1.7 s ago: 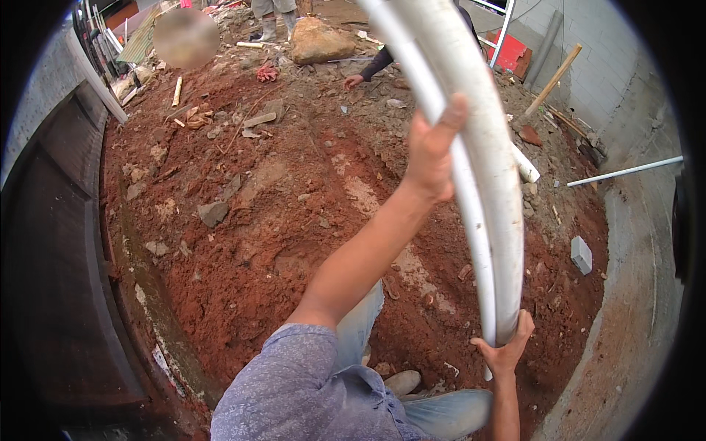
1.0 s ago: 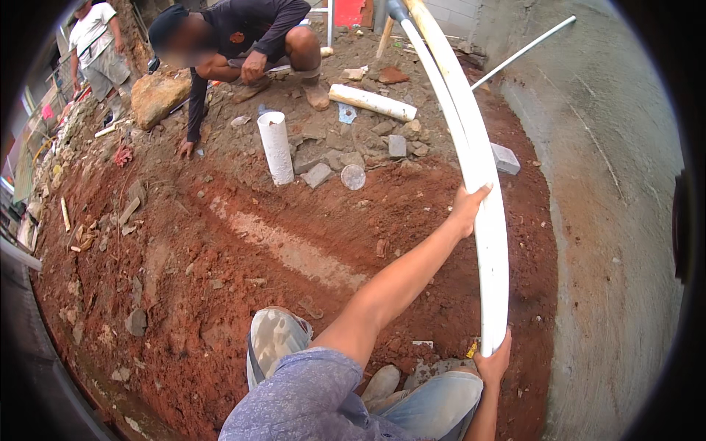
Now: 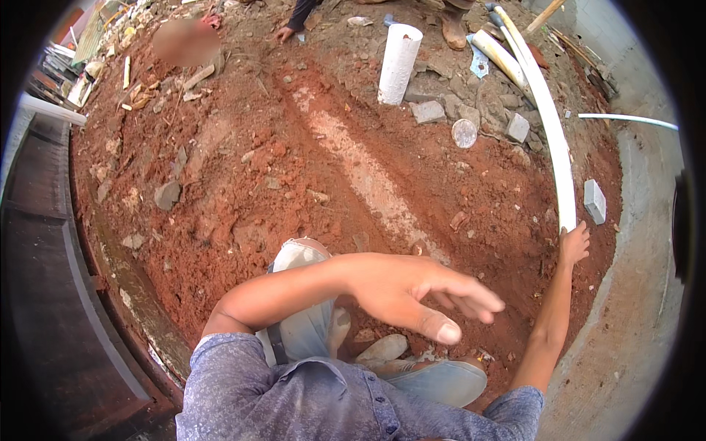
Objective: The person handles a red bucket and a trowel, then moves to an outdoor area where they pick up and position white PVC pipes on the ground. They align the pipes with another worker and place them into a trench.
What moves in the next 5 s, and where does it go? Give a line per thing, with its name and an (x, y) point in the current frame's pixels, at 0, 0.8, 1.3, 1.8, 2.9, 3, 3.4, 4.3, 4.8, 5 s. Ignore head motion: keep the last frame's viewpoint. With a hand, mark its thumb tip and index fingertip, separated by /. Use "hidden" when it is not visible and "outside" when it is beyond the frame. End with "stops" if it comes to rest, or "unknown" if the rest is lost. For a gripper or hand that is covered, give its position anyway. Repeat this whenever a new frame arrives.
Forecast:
pair of long white PVC pipes: (550, 123) (567, 131) stops
left hand: (450, 345)/(496, 305) (329, 297)/(350, 278) (330, 287)/(345, 269) (326, 298)/(345, 283) (319, 297)/(339, 284) (321, 298)/(342, 283) (309, 265)/(322, 237) (321, 263)/(338, 235) (339, 234)/(346, 211) (340, 235)/(347, 214)
right hand: (565, 228)/(585, 221) (422, 347)/(432, 312) (415, 340)/(425, 307) (414, 347)/(425, 312) (422, 334)/(430, 306) (423, 333)/(431, 306) (424, 333)/(433, 306) (421, 326)/(430, 297) stops

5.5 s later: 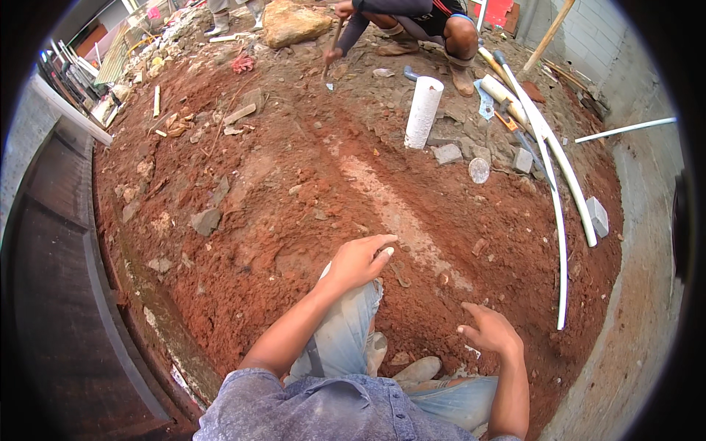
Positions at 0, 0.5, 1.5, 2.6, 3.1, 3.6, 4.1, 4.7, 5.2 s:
left hand: (390, 252)/(395, 236) (390, 252)/(395, 240) (390, 255)/(395, 241) (364, 180)/(351, 175) (367, 174)/(363, 179) (409, 267)/(410, 256) stops

